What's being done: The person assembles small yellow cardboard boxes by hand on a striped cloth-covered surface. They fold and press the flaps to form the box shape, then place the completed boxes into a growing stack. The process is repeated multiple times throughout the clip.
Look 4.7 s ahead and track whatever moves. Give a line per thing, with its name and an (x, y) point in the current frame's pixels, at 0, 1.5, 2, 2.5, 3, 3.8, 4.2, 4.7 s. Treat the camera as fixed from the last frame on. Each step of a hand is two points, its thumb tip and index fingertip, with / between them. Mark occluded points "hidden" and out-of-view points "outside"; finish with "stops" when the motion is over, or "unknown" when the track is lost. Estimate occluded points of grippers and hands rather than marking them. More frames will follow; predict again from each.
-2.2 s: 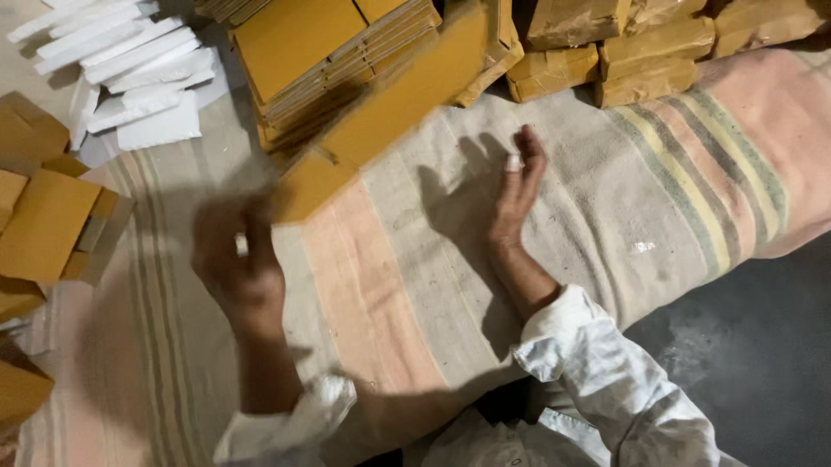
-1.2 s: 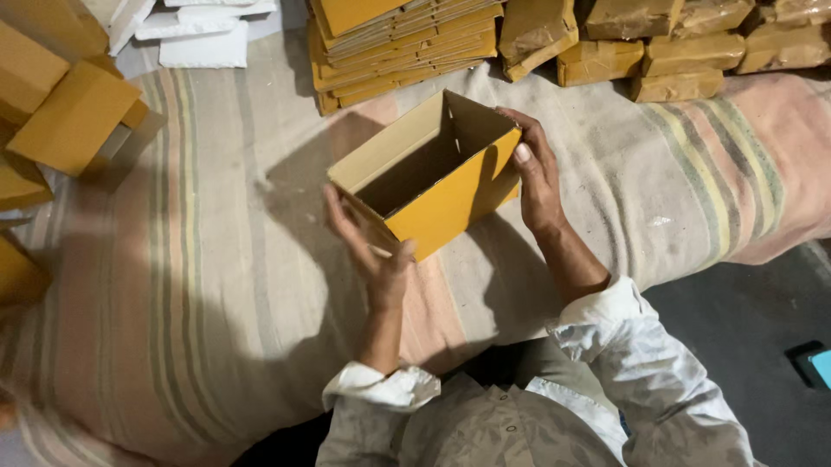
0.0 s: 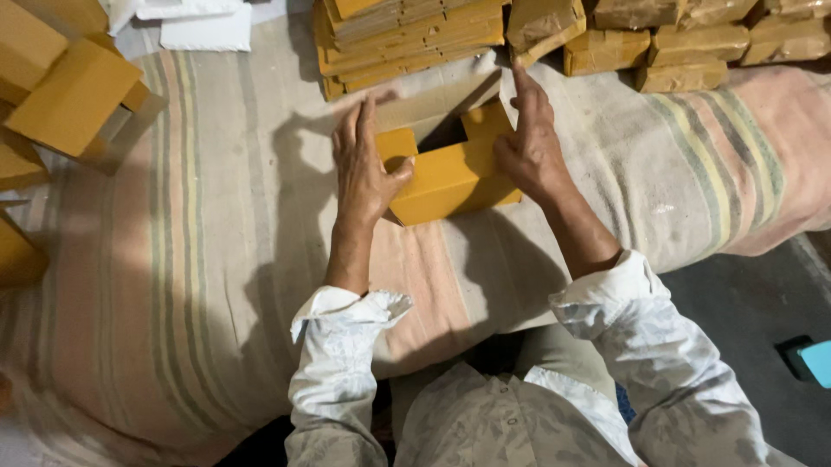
small yellow cardboard box: (444, 153) (430, 172) (424, 174) (432, 172) (423, 178) (441, 167) (439, 166) (430, 170)
left hand: (406, 164)/(370, 99) (401, 117)/(397, 133) (380, 122)/(375, 150) (409, 130)/(397, 136) (387, 142)/(377, 139) (427, 141)/(411, 111) (415, 151)/(402, 116) (446, 228)/(410, 147)
right hand: (507, 142)/(516, 64) (450, 125)/(464, 120) (457, 128)/(467, 123) (454, 126)/(464, 118) (433, 143)/(445, 145) (447, 131)/(464, 93) (464, 126)/(476, 86) (423, 182)/(445, 108)

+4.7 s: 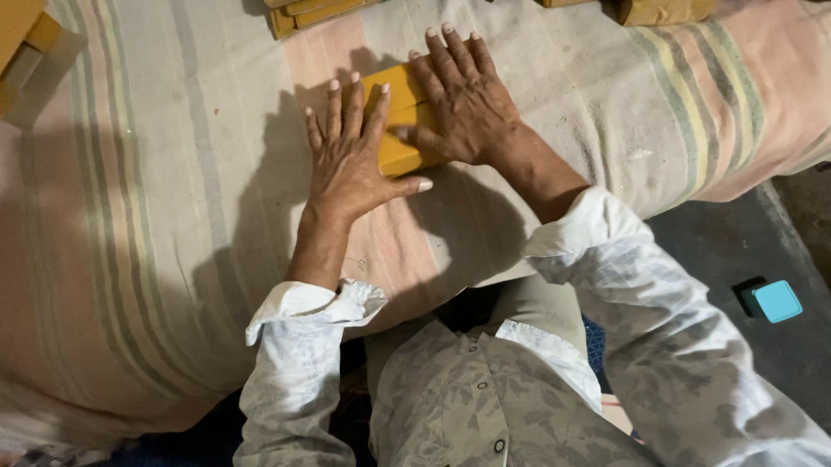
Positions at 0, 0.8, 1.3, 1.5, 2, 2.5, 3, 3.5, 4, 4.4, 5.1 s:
small yellow cardboard box: (400, 119) (409, 102) (405, 103) (404, 100) (402, 102) (405, 110) (400, 116) (415, 115) (404, 116) stops
left hand: (420, 182)/(378, 93) (405, 120)/(391, 67) (409, 178)/(373, 115) (407, 176)/(378, 113) (412, 93)/(386, 58) (378, 100)/(355, 71) (377, 76)/(365, 74) (377, 78)/(356, 71) (350, 77)/(337, 87) (380, 81)/(337, 74) (362, 76)/(341, 74)
right hand: (393, 132)/(414, 47) (416, 122)/(400, 69) (428, 125)/(423, 82) (432, 129)/(425, 87) (405, 168)/(427, 90) (356, 77)/(368, 72) (397, 84)/(416, 82) (429, 43)/(451, 39) (439, 55)/(463, 12) (440, 56)/(472, 14) (434, 58)/(471, 15)

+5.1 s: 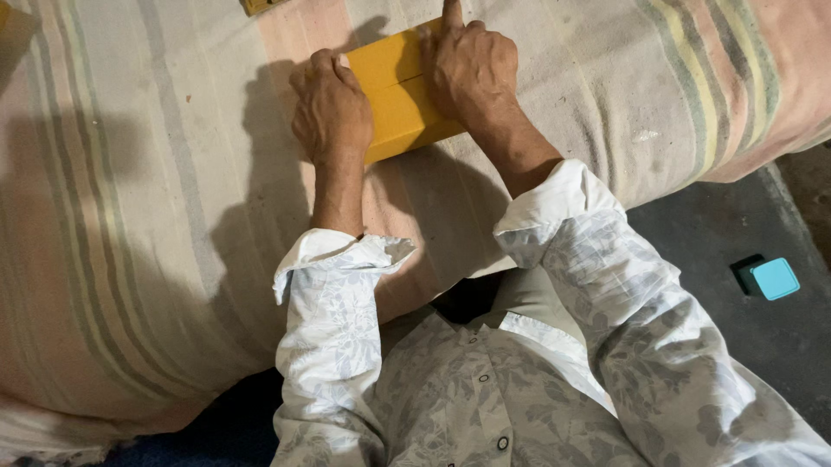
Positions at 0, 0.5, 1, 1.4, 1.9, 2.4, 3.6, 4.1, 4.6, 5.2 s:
small yellow cardboard box: (396, 93) (397, 93) (402, 93) (403, 91) (403, 88) (404, 83) (403, 89) (399, 91) (411, 91) (421, 89)
left hand: (348, 56)/(325, 54) (349, 60)/(325, 57) (363, 62)/(326, 61) (353, 58)/(328, 54) (356, 57)/(332, 61) (395, 78)/(342, 50) (356, 82)/(355, 89) (372, 118)/(339, 70) (394, 169)/(336, 90) (420, 158)/(346, 98)
right hand: (424, 34)/outside (425, 32)/outside (427, 41)/(467, 6) (433, 31)/outside (387, 85)/(449, 6) (409, 57)/(455, 5) (426, 56)/(467, 41) (432, 89)/(464, 29) (461, 141)/(494, 42) (474, 136)/(503, 51)

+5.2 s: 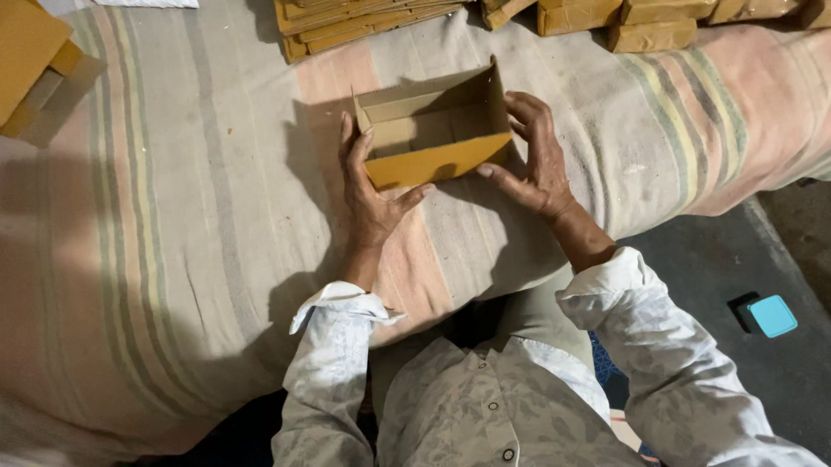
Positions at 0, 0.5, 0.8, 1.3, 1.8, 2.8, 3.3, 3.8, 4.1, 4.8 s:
small yellow cardboard box: (432, 127) (426, 127) (425, 127) (421, 129) (423, 134) (427, 141) (408, 151) (417, 153) (425, 149) (421, 155)
left hand: (430, 189)/(365, 134) (414, 181)/(362, 135) (423, 182)/(383, 148) (392, 161)/(380, 154) (399, 155)/(358, 91) (419, 123)/(394, 100) (372, 107)/(363, 120) (389, 110)/(380, 117) (405, 119)/(389, 118) (386, 119)/(380, 124)
right hand: (480, 169)/(505, 97) (481, 108)/(463, 73) (475, 123)/(456, 66) (445, 126)/(460, 74) (444, 131)/(473, 55) (433, 115)/(448, 77) (439, 120)/(448, 90) (450, 119)/(455, 98) (441, 113)/(451, 95) (428, 105)/(438, 104)

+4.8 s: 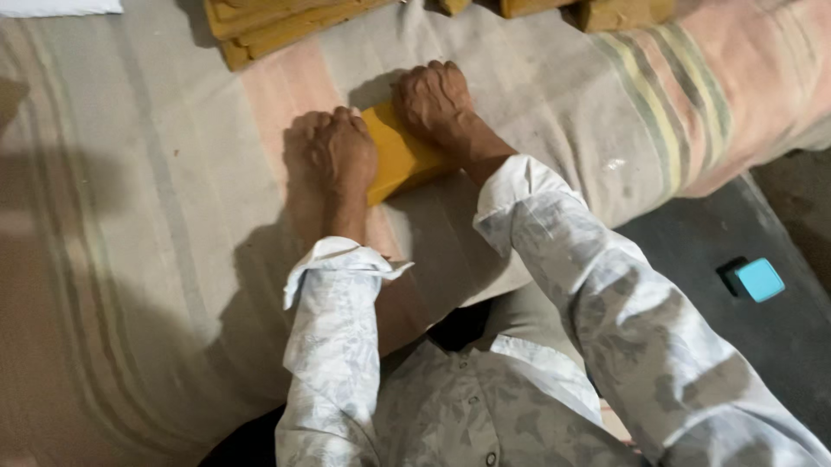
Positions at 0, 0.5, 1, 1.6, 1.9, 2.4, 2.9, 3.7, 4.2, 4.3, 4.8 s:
small yellow cardboard box: (396, 149) (396, 147) (396, 139) (404, 131) (403, 132) (411, 133) (406, 139) (404, 145) (391, 146) (390, 144) (391, 134)
left hand: (355, 114)/(349, 119) (359, 112)/(351, 113) (409, 208)/(380, 123) (417, 186)/(371, 101) (422, 186)/(382, 101) (388, 99)/(373, 102) (376, 107)/(366, 97) (373, 110)/(364, 117) (376, 119)/(362, 89) (379, 132)/(362, 98) (401, 187)/(372, 104)
right hand: (398, 96)/(408, 93) (394, 98)/(410, 79) (411, 198)/(399, 108) (429, 176)/(427, 76) (429, 179)/(410, 83) (413, 126)/(429, 76) (373, 111)/(376, 105) (402, 104)/(411, 97) (398, 122)/(410, 78) (395, 124)/(405, 77) (395, 188)/(393, 95)

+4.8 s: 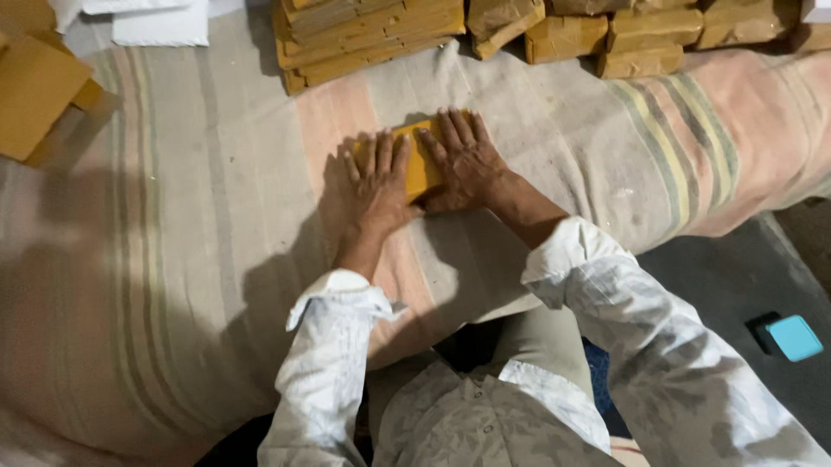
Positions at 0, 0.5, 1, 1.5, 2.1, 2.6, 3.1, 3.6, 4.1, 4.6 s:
left hand: (423, 212)/(403, 134) (432, 183)/(394, 136) (440, 112)/(430, 125) (428, 220)/(390, 145) (426, 216)/(385, 140) (421, 213)/(380, 141) (431, 120)/(422, 122) (393, 138)/(369, 130) (407, 138)/(379, 143) (408, 148)/(370, 136)
right hand: (418, 210)/(423, 127) (448, 207)/(451, 115) (448, 207)/(463, 115) (442, 215)/(457, 116) (456, 198)/(457, 116) (398, 154)/(402, 125) (433, 129)/(444, 116) (430, 137)/(448, 122) (429, 137)/(457, 103) (442, 143)/(456, 106)

